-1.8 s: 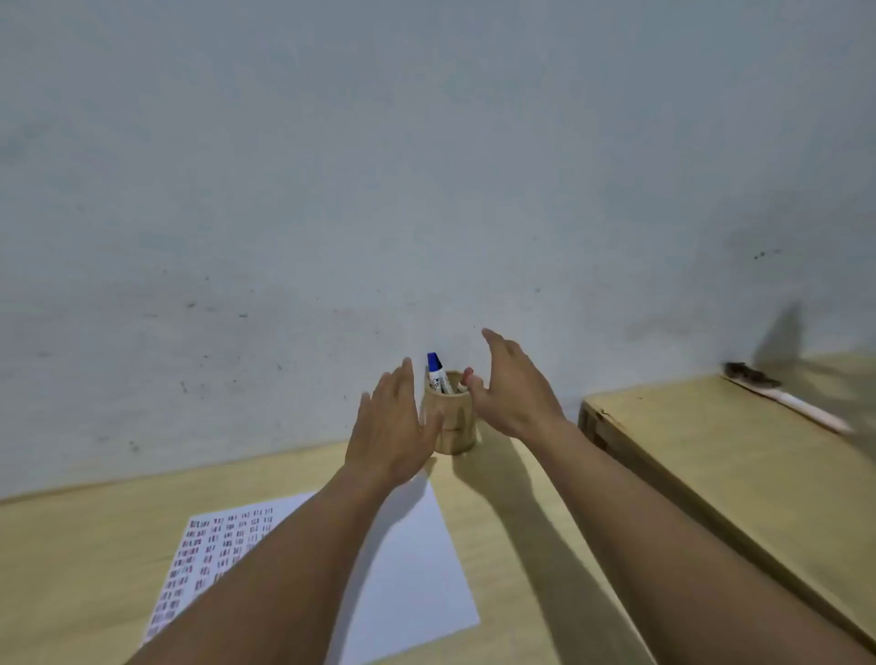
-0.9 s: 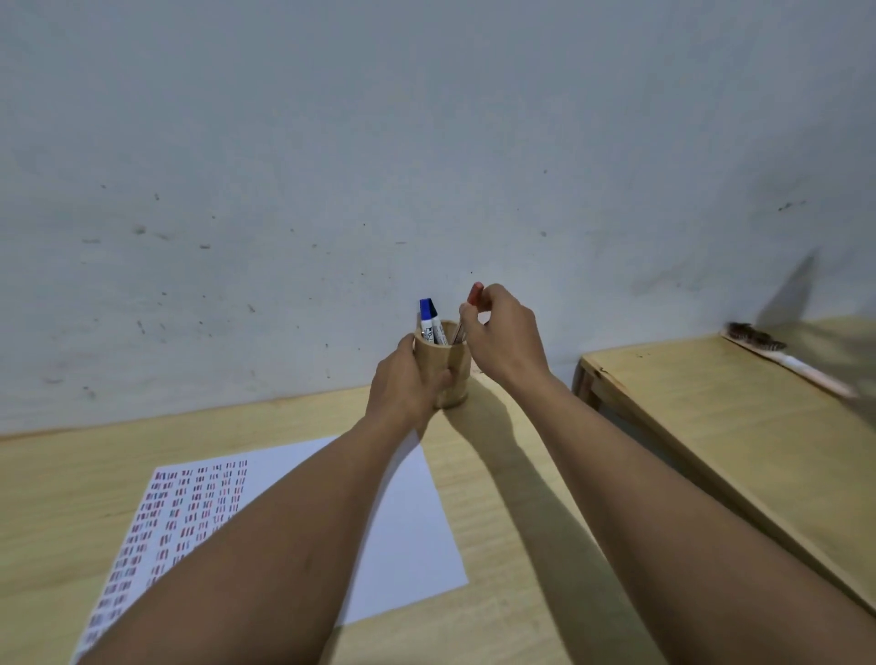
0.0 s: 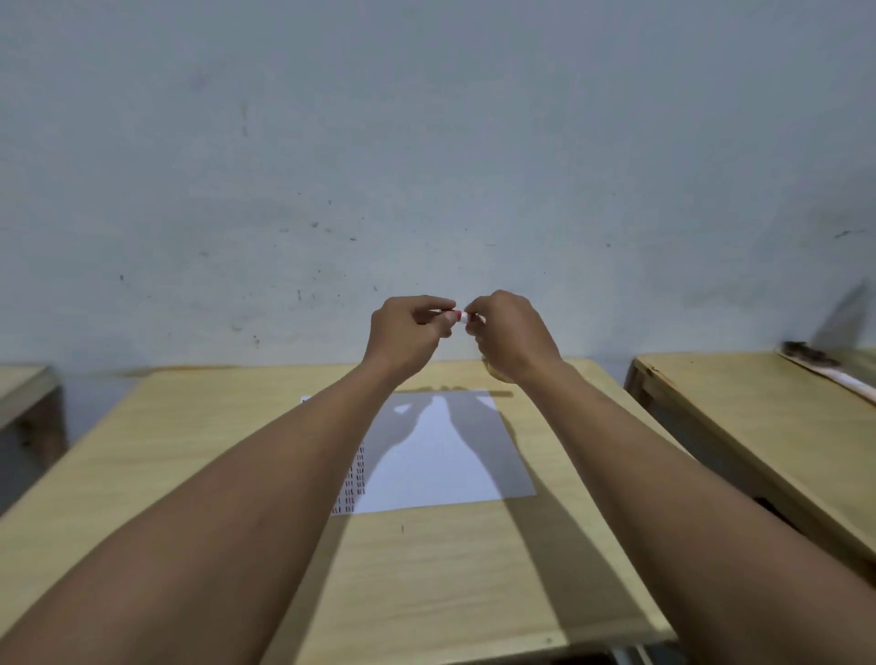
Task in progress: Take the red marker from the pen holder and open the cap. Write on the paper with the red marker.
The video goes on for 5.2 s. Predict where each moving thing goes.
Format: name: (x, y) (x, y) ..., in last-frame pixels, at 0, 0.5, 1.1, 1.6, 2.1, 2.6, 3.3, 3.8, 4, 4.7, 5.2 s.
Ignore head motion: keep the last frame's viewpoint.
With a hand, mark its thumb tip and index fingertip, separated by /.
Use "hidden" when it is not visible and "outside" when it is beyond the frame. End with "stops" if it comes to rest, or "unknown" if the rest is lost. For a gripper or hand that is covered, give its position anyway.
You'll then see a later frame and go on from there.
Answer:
red marker: (465, 317) (459, 321) (420, 344) (397, 351) (391, 377) (396, 437) (391, 439) (402, 431) (405, 411) (405, 376) (423, 363)
red marker cap: (454, 315) (412, 320) (323, 370) (300, 394) (278, 418) (278, 418) (278, 418) (278, 418) (278, 418) (316, 388) (348, 362)
left hand: (453, 315)/(455, 308) (405, 320)/(411, 319) (326, 366)/(324, 360) (273, 412)/(285, 411) (259, 433)/(258, 425) (263, 457)/(265, 427) (264, 458)/(266, 428) (262, 459)/(266, 428) (251, 450)/(257, 434) (278, 413)/(286, 400) (341, 355)/(348, 353)
right hand: (491, 323)/(473, 328) (436, 308)/(426, 331) (386, 345)/(382, 358) (367, 360)/(361, 376) (359, 392)/(363, 405) (368, 459)/(381, 475) (365, 466)/(378, 480) (372, 450)/(378, 470) (372, 429)/(382, 443) (376, 377)/(370, 394) (395, 355)/(386, 364)

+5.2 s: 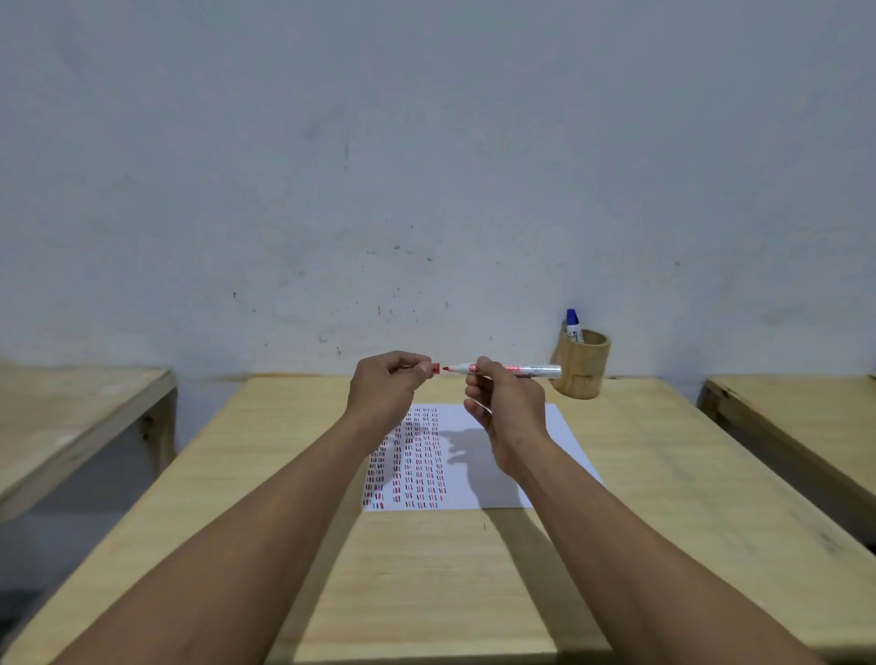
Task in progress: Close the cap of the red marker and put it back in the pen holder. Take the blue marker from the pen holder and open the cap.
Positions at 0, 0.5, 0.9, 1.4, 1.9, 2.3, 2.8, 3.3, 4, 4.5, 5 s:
red marker: (504, 370) (515, 364) (520, 365) (523, 352) (596, 321) (609, 298) (591, 325) (596, 332) stops
red marker cap: (434, 367) (457, 366) (472, 361) (506, 336) (595, 289) (626, 264) (596, 305) (598, 318) stops
blue marker: (574, 332) (574, 332) (574, 332) (574, 332) (574, 332) (574, 332) (574, 332) (574, 332) (577, 315) (574, 281) (510, 341)
blue marker cap: (571, 317) (571, 317) (571, 317) (571, 317) (571, 317) (571, 317) (571, 317) (571, 317) (577, 303) (563, 262) (491, 336)
left hand: (427, 362)/(433, 361) (452, 360)/(458, 361) (466, 354)/(471, 355) (504, 323)/(506, 325) (541, 320)/(546, 319) (586, 357)/(549, 328) (584, 364)/(570, 342) (581, 367)/(575, 349) (565, 375)/(566, 353) (516, 337)/(512, 315) (481, 333)/(491, 330)
right hand: (476, 363)/(468, 371) (485, 358)/(480, 367) (491, 358)/(486, 365) (516, 358)/(513, 354) (595, 317)/(593, 325) (615, 284)/(614, 282) (589, 322)/(594, 335) (592, 322)/(602, 315) (577, 315)/(584, 324) (570, 284)/(578, 283) (514, 341)/(503, 334)

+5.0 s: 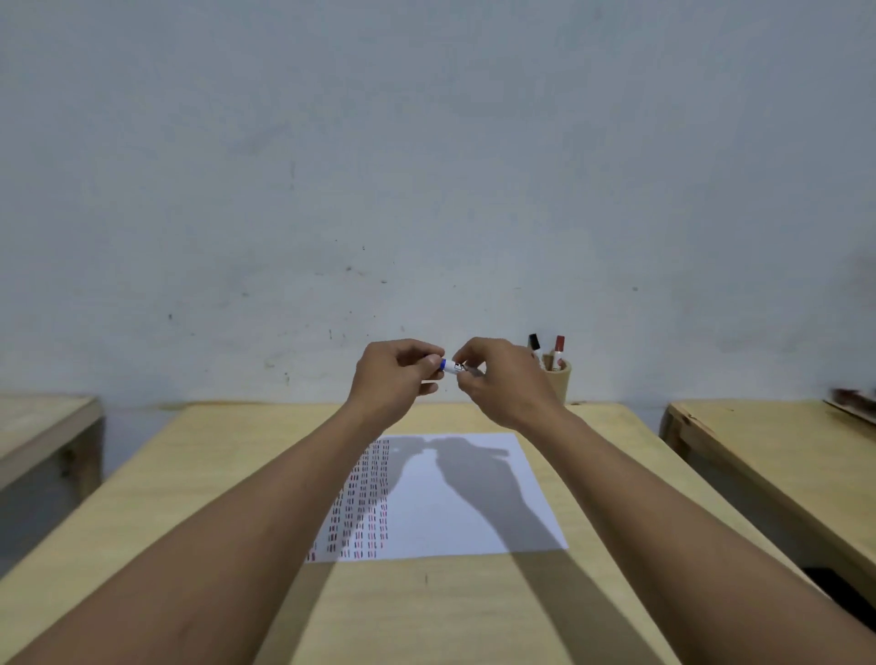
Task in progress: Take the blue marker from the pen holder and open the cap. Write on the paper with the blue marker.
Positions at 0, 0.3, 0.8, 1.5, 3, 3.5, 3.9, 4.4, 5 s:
blue marker: (461, 369) (468, 366) (469, 377) (425, 397) (419, 481) (428, 454) (430, 434) (438, 415) (465, 403)
blue marker cap: (442, 363) (420, 357) (387, 379) hidden (302, 455) (302, 455) (302, 455) (359, 427) (411, 406)
left hand: (431, 360)/(441, 357) (411, 358)/(419, 355) (381, 369)/(384, 377) (298, 460)/(303, 450) (282, 514)/(290, 479) (281, 491)/(281, 479) (297, 451)/(303, 434) (349, 421)/(356, 420) (402, 406)/(406, 403)
right hand: (465, 370)/(454, 361) (439, 365)/(445, 399) (427, 378)/(422, 385) (390, 412)/(388, 418) (389, 510)/(402, 516) (393, 471)/(406, 478) (391, 447)/(408, 441) (416, 411)/(413, 420) (438, 396)/(438, 406)

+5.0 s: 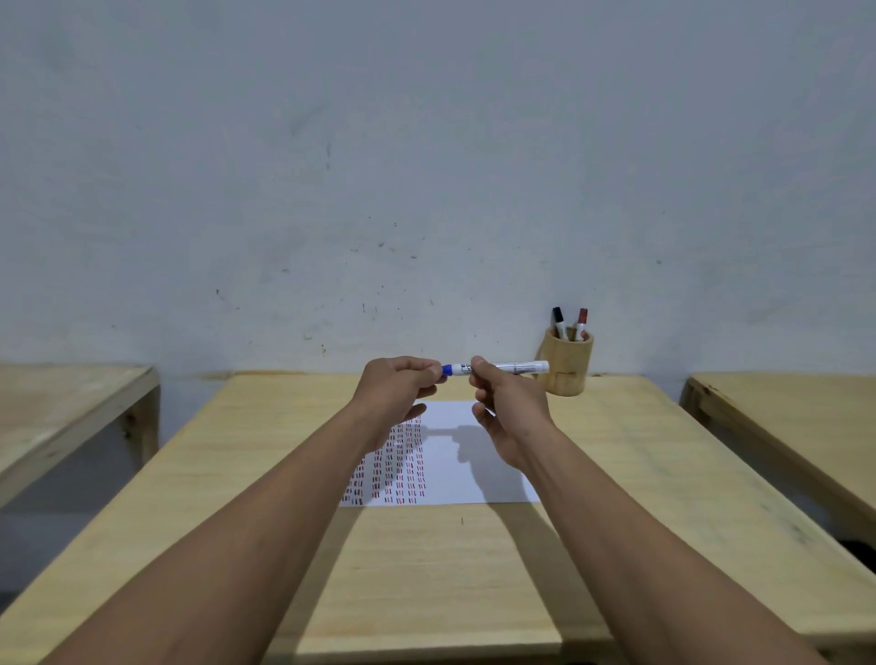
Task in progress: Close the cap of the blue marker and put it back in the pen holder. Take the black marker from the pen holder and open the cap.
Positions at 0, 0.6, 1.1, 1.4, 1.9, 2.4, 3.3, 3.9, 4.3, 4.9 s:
blue marker: (495, 367) (486, 353) (545, 318) (591, 296) (567, 316) (563, 327) stops
blue marker cap: (445, 370) (464, 344) (534, 293) (609, 266) (572, 296) (564, 311) stops
black marker: (561, 329) (561, 329) (561, 329) (561, 329) (561, 329) (566, 322) (575, 309) (533, 310) (505, 330) (503, 335)
black marker cap: (557, 314) (557, 314) (557, 314) (557, 314) (557, 314) (564, 303) (577, 283) (513, 298) (486, 328) (456, 330)
left hand: (436, 370)/(440, 369) (456, 337)/(463, 337) (492, 298)/(505, 302) (556, 340)/(533, 319) (570, 361)/(551, 346) (569, 367)/(556, 348) (576, 362)/(556, 345) (488, 312)/(487, 287) (483, 326)/(485, 324) (448, 328)/(454, 331)
right hand: (470, 362)/(470, 371) (496, 354)/(489, 350) (544, 322)/(541, 329) (591, 290)/(588, 296) (562, 325)/(574, 338) (573, 324)/(565, 317) (573, 303)/(578, 302) (538, 311)/(531, 307) (512, 329)/(504, 325) (468, 326)/(463, 335)

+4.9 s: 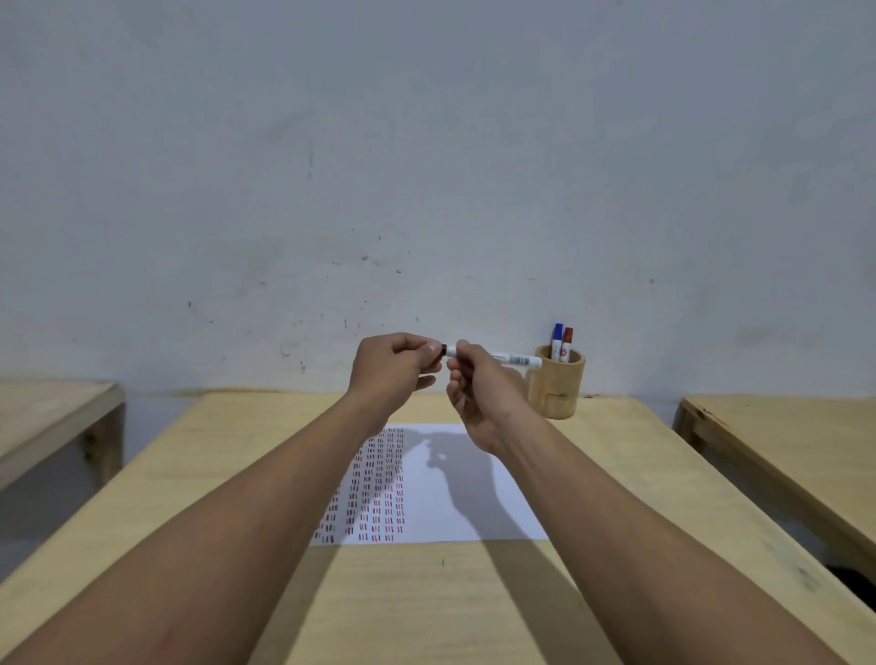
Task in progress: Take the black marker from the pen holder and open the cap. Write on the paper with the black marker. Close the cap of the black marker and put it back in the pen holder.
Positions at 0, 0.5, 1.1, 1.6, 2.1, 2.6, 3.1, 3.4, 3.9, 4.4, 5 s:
black marker: (491, 357) (459, 372) (444, 378) (440, 471) (435, 475) (441, 470) (462, 435) (457, 433) (462, 398) (489, 382) (498, 385)
black marker cap: (442, 350) (343, 390) (322, 437) (322, 437) (322, 437) (322, 437) (322, 437) (340, 423) (375, 397) (427, 379) (445, 376)
left hand: (433, 348)/(439, 351) (346, 395)/(346, 381) (317, 435)/(304, 400) (300, 485)/(306, 456) (300, 488)/(305, 459) (300, 489)/(305, 460) (323, 443)/(325, 421) (311, 441)/(312, 441) (362, 393)/(369, 387) (417, 377)/(421, 375) (437, 373)/(444, 373)
right hand: (454, 346)/(448, 356) (427, 379)/(419, 384) (418, 398)/(412, 411) (412, 485)/(425, 497) (412, 491)/(428, 509) (412, 483)/(426, 502) (429, 443)/(429, 450) (434, 435)/(424, 448) (435, 390)/(431, 399) (457, 373)/(457, 380) (471, 374)/(495, 381)

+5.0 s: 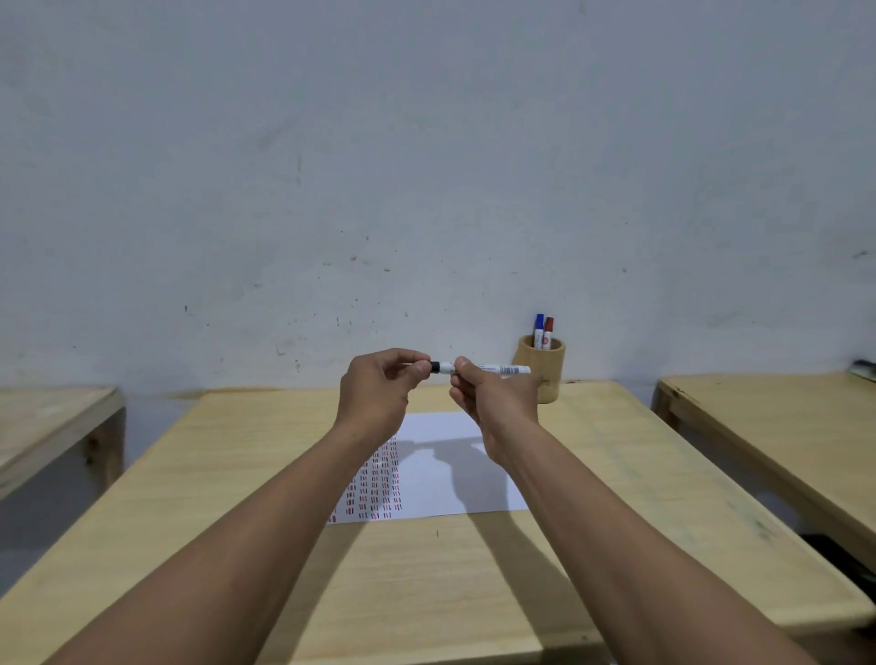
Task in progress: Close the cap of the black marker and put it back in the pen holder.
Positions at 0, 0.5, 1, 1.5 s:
black marker: (480, 369) (493, 351) (555, 317) (550, 320)
black marker cap: (433, 366) (466, 337) (560, 283) (554, 294)
left hand: (425, 361)/(431, 361) (464, 319)/(468, 323) (514, 329)/(505, 320) (545, 371)/(522, 351)
right hand: (456, 361)/(480, 368) (486, 354)/(483, 353) (552, 308)/(550, 316) (553, 309)/(553, 309)

